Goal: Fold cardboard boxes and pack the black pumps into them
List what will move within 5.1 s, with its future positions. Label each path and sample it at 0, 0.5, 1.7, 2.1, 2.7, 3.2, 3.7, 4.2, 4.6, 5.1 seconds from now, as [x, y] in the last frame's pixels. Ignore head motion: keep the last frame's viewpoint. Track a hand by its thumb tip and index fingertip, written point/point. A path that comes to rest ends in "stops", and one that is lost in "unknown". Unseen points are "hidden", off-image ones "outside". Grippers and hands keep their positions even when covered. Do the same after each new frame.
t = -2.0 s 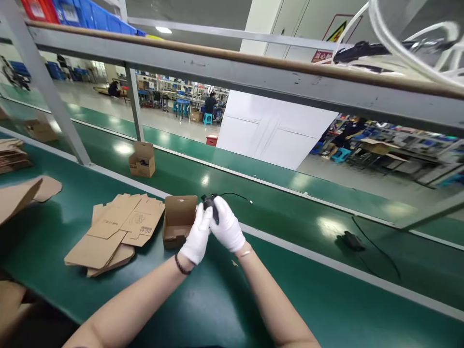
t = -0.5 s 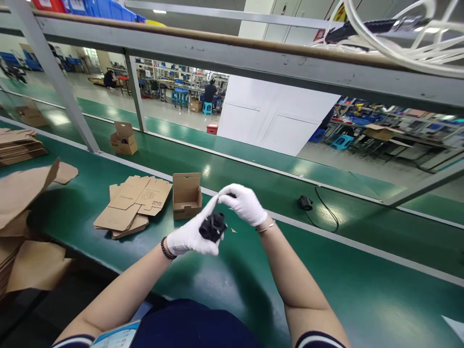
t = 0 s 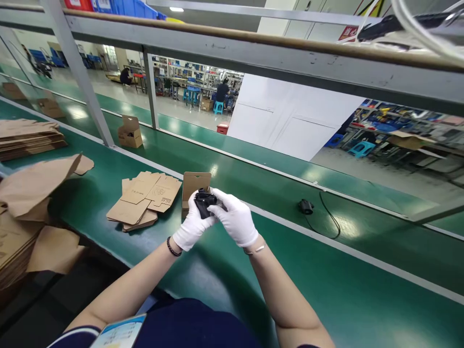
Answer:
black pump with cable: [204, 203] [202, 203] [190, 150] stops
black pump with cable: [306, 207] [306, 207] [306, 207] [306, 207] [306, 207] [306, 207] [238, 168] [247, 180] [264, 215] [211, 190]
small brown cardboard box: [152, 190] [152, 190] [205, 207] [215, 197] [210, 187] [206, 205] [200, 194] stops
left hand: [217, 212]/[201, 189] [193, 214]/[194, 210] [186, 169]/[183, 178] unknown
right hand: [214, 205]/[209, 194] [198, 199]/[193, 199] [224, 173]/[217, 168] [226, 188]/[220, 189] [235, 186]/[235, 178] [217, 189]/[221, 195] [226, 174]/[232, 169] [239, 205]/[234, 191] [255, 194]/[252, 194] [233, 245]/[225, 243]

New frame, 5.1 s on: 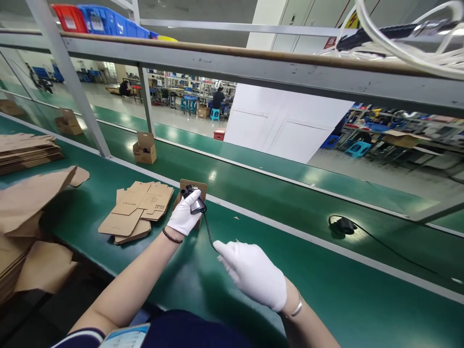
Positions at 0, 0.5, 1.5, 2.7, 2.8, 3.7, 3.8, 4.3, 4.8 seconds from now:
black pump with cable: [194, 200] [211, 225] [194, 211] [206, 173] stops
small brown cardboard box: [144, 200] [144, 200] [144, 200] [193, 217] [196, 222] [203, 207] [204, 209] [200, 210] [194, 193]
right hand: [225, 254]/[217, 252] [214, 200]/[215, 204] [189, 204]/[185, 206] [225, 186]/[211, 186] [224, 187]/[213, 182] [218, 208]/[210, 206] [221, 211]/[211, 211] [217, 202]/[210, 212] [220, 198]/[218, 191]

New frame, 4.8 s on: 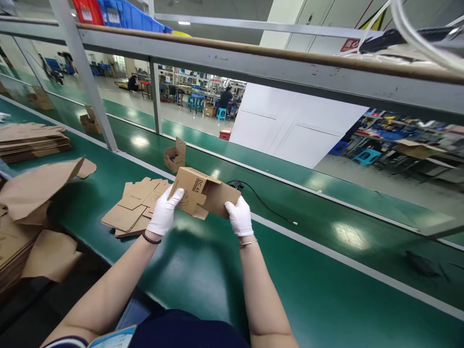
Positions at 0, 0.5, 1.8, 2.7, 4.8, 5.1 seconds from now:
black pump with cable: [236, 186] [225, 182] [229, 214] [178, 194] hidden [192, 161]
small brown cardboard box: [202, 193] [192, 160] stops
small brown cardboard box: [144, 193] [144, 193] [144, 193] [144, 193] [191, 206] [198, 207]
right hand: [226, 200]/[225, 192] [219, 180]/[227, 178] [234, 192]/[232, 194] [213, 222]/[202, 216] [220, 186]/[212, 177] [219, 196]/[216, 194]

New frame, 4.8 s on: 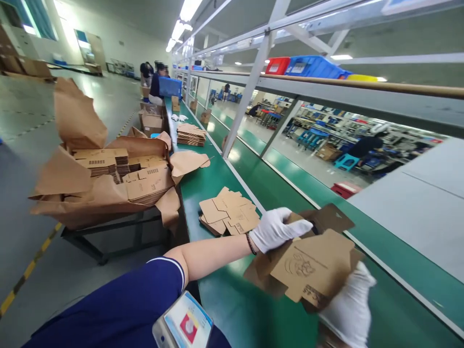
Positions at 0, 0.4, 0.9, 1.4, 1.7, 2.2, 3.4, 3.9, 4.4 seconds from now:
black pump with cable: outside outside outside outside outside [418, 281] hidden [377, 271] [337, 255]
small brown cardboard box: [312, 266] [336, 283] [353, 299] [325, 275] [290, 259] [305, 255] stops
left hand: [315, 224]/[296, 226] [329, 253]/[319, 253] [320, 291]/[320, 264] [301, 262]/[296, 225] [275, 236]/[277, 225] [348, 295]/[338, 272] unknown
right hand: [356, 270]/[334, 244] [354, 284]/[339, 273] [383, 306]/[361, 282] [350, 292]/[343, 286] [331, 270]/[334, 284] [356, 269]/[371, 270] [372, 301]/[368, 299] [294, 287]/[287, 274] [296, 236]/[292, 225]

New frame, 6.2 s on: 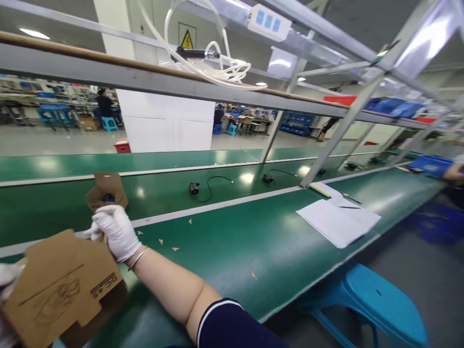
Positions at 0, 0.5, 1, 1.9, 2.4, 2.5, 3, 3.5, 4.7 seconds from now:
black pump with cable: [194, 189] [194, 189] [194, 189] [150, 193] [121, 206] [111, 211] [50, 250] [73, 285] [62, 262]
small brown cardboard box: [64, 288] [77, 262] [78, 251] [75, 254] stops
right hand: [85, 216]/[97, 214] [102, 233]/[99, 233] [129, 211]/[124, 203] [143, 195]/[156, 188] [136, 211]/[134, 195] [142, 222]/[131, 212] [124, 248]/[116, 250] [98, 235]/[103, 238] [82, 251]/[73, 257]

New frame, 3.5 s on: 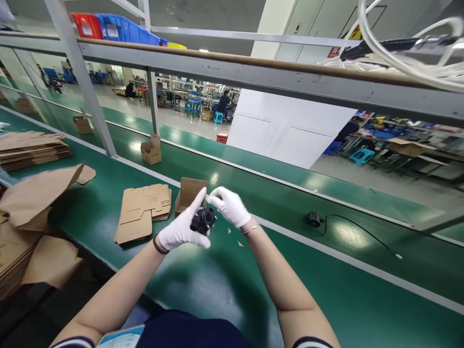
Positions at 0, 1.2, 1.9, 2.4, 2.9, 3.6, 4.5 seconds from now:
black pump with cable: [203, 220] [192, 202] [196, 186] [201, 164] stops
black pump with cable: [314, 219] [314, 219] [314, 219] [314, 219] [314, 219] [314, 219] [216, 176]
small brown cardboard box: [191, 196] [191, 196] [210, 171] [201, 161] stops
small brown cardboard box: [142, 211] [142, 211] [148, 205] [196, 212] [200, 206] [192, 188] [191, 200]
right hand: [209, 197]/[209, 200] [191, 200]/[185, 200] [205, 182]/[207, 175] [216, 178]/[214, 184] [216, 193]/[209, 195] [222, 194]/[221, 186] [210, 180]/[219, 175]

